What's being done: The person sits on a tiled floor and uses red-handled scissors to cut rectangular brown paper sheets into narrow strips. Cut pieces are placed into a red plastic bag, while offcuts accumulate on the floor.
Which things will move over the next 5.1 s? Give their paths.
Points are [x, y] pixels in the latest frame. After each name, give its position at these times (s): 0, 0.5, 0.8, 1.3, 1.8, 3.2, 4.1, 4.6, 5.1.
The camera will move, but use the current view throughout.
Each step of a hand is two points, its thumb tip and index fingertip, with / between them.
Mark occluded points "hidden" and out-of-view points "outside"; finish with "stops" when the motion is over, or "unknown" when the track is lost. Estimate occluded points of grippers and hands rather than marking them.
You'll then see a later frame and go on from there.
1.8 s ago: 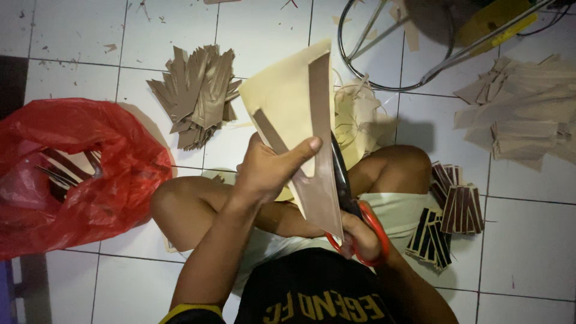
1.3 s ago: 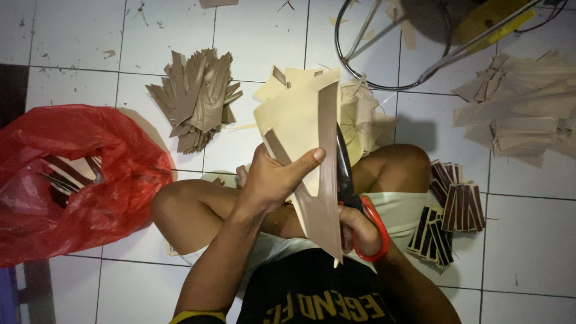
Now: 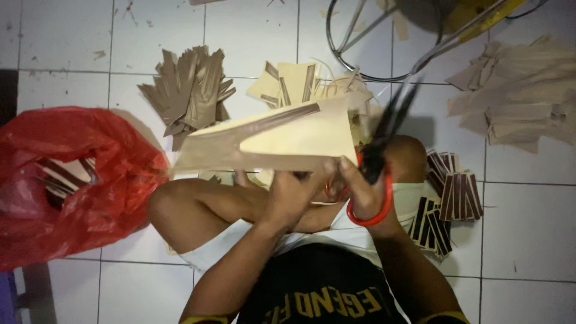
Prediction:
red-handled scissors: [374, 160] [337, 182] [339, 192] [337, 199] [341, 199] [338, 215] [346, 209] stops
brown V-shaped piece with cream backing: [270, 142] [242, 121] [258, 104] [293, 75] [301, 88] [314, 149] [330, 148] [331, 148] [346, 133]
left hand: [324, 169]/[323, 160] [311, 135]/[314, 134] [312, 136]/[305, 124] [303, 137]/[299, 115] [306, 146]/[302, 116] [288, 136]/[289, 125] [281, 156]/[272, 141] [298, 149]/[301, 139] [297, 148]/[299, 141]
right hand: [345, 163]/[338, 171] [322, 189]/[323, 192] [326, 197]/[332, 214] [328, 209]/[330, 220] [329, 209]/[335, 223] [326, 215]/[324, 223] [336, 219]/[346, 233] [343, 223]/[356, 236] [343, 224]/[353, 236]

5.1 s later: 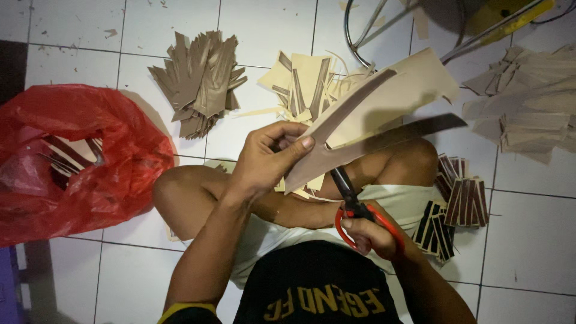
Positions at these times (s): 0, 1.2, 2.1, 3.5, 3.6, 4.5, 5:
red-handled scissors: [355, 207] [357, 220] [359, 211] [351, 193] [357, 193] [333, 195] [341, 196]
brown V-shaped piece with cream backing: [360, 131] [346, 139] [347, 154] [290, 220] [288, 221] [261, 80] [277, 91]
left hand: [309, 142]/[311, 135] [324, 156]/[316, 118] [323, 154]/[316, 121] [321, 162]/[323, 161] [323, 169]/[326, 169] [300, 140]/[298, 124] [308, 145]/[301, 116]
right hand: [349, 222]/[358, 235] [340, 217]/[341, 230] [338, 206]/[326, 203] [345, 213]/[339, 204] [354, 216]/[351, 195] [325, 207]/[325, 210] [329, 205]/[334, 218]

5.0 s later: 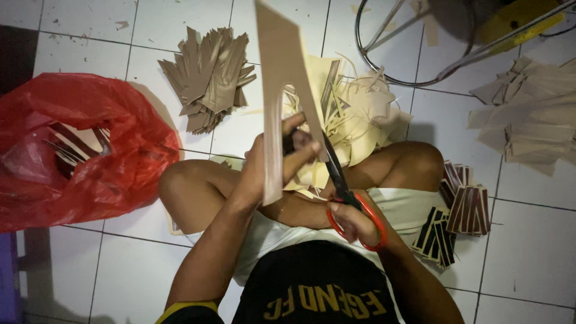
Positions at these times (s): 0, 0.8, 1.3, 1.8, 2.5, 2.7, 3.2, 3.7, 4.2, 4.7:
red-handled scissors: [346, 198] [342, 211] [347, 206] [349, 199] [348, 199] [362, 197] [371, 201] [349, 173] [355, 174] [344, 196]
brown V-shaped piece with cream backing: [288, 90] [293, 135] [306, 151] [319, 164] [320, 178] [263, 138] [205, 80] stops
brown V-shaped piece with cream backing: [321, 83] [321, 83] [321, 83] [321, 83] [321, 83] [321, 83] [321, 83] [307, 68] [283, 46] [268, 74]
left hand: [317, 145]/[311, 115] [299, 127]/[297, 111] [316, 145]/[313, 123] [321, 142]/[317, 117] [317, 153]/[309, 128] [250, 117]/[239, 103] [230, 86]/[216, 83] [327, 111]/[300, 99] [304, 107]/[304, 103] [303, 127]/[299, 108]
right hand: [334, 206]/[338, 219] [334, 222]/[338, 234] [338, 214]/[332, 220] [334, 208]/[332, 214] [337, 206]/[339, 218] [351, 202]/[351, 214] [359, 200]/[359, 212] [335, 171]/[337, 185] [342, 179]/[344, 188] [337, 206]/[339, 218]

